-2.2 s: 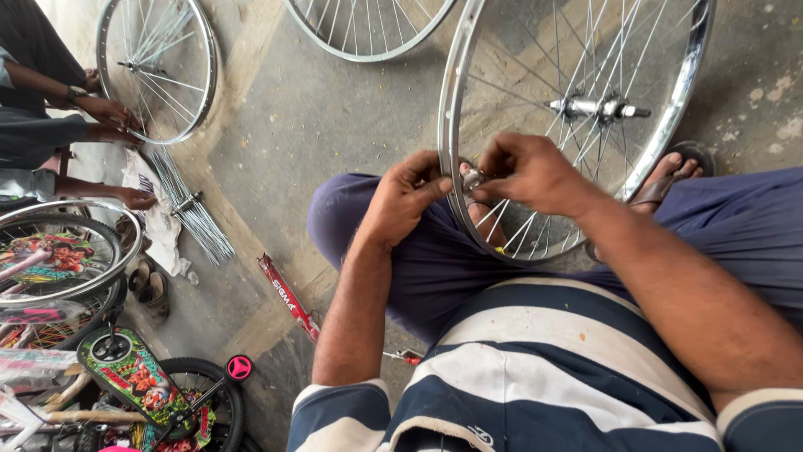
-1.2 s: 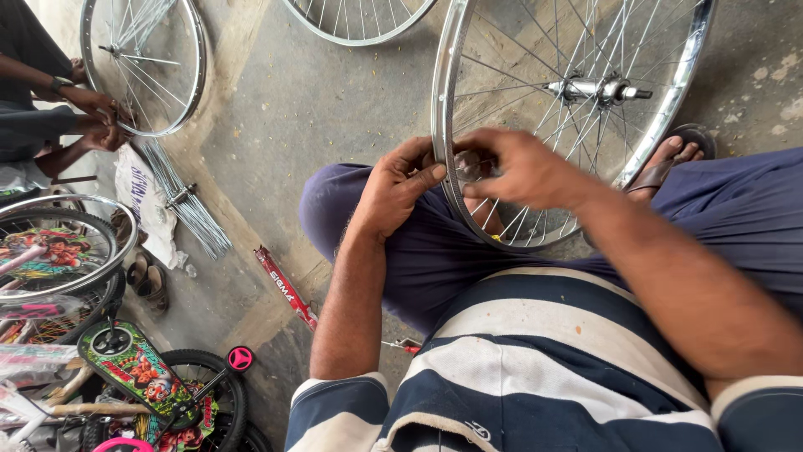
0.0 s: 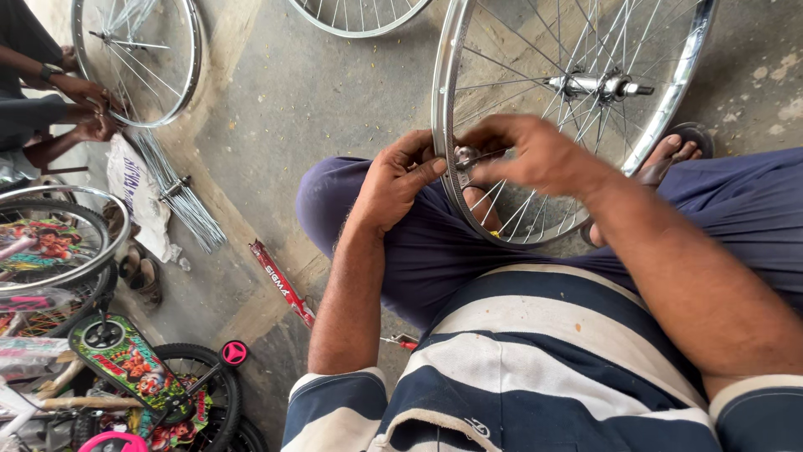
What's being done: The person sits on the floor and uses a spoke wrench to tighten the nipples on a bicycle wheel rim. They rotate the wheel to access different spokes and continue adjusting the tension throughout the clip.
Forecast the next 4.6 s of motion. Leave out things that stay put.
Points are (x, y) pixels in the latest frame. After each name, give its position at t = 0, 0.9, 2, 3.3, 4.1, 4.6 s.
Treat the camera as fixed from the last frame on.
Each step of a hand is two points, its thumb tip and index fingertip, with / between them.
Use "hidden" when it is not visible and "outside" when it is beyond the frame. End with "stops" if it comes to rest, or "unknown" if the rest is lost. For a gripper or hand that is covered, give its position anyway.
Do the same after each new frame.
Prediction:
small round metal spoke wrench: (465, 158) (464, 157) (469, 123) (456, 133) stops
left hand: (445, 163)/(449, 139) (436, 93)/(448, 77) (451, 117)/(458, 98) (433, 134)/(434, 114) stops
right hand: (469, 185)/(461, 155) (468, 168)/(465, 154) (446, 138)/(455, 108) (444, 150)/(448, 117) (452, 161)/(452, 131) (455, 150)/(457, 125)

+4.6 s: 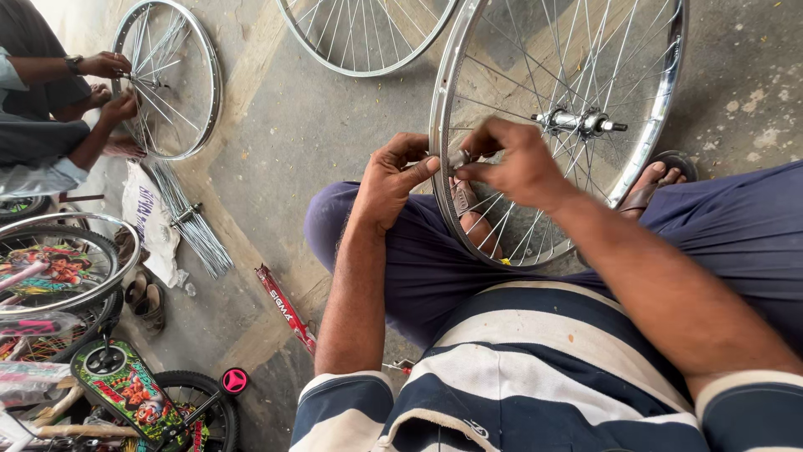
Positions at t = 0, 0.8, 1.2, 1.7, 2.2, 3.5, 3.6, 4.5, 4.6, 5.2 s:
small round metal spoke wrench: (459, 159) (452, 164) (480, 140) (458, 149) (462, 159) stops
left hand: (438, 163)/(437, 145) (451, 61)/(455, 51) (436, 144)/(438, 113) (435, 147)/(436, 119) (438, 153)/(437, 132) (437, 158)/(435, 138) stops
right hand: (454, 176)/(455, 154) (452, 166)/(451, 158) (486, 153)/(488, 141) (457, 160)/(461, 149) (451, 173)/(459, 149) (464, 159)/(455, 155) (459, 173)/(453, 158) (456, 178)/(463, 159) (459, 176)/(457, 155) (454, 178)/(459, 162)

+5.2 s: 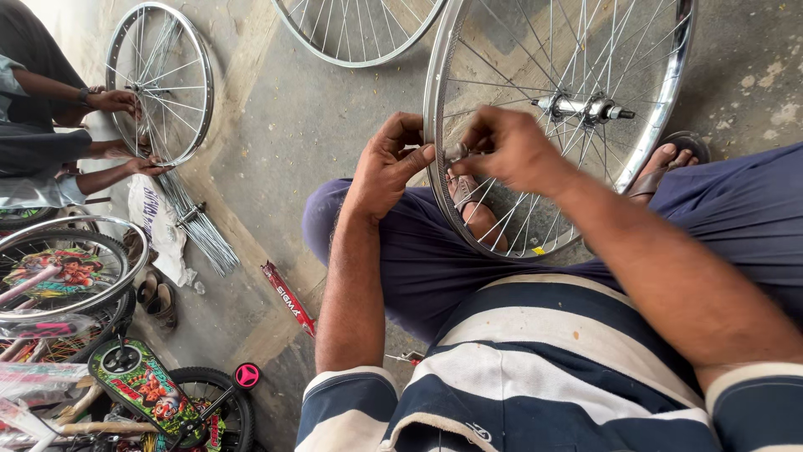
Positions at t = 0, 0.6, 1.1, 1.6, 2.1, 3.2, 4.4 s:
left hand: (436, 148)/(433, 130) (437, 149)/(433, 131) (438, 148)/(434, 129) (439, 60)/(444, 56) (430, 155)/(429, 142) (430, 141)/(432, 140) (432, 142)/(434, 140)
right hand: (454, 170)/(458, 153) (452, 164)/(451, 157) (453, 170)/(463, 145) (456, 156)/(458, 146) (450, 153)/(446, 149) (455, 176)/(460, 146) (457, 179)/(452, 150)

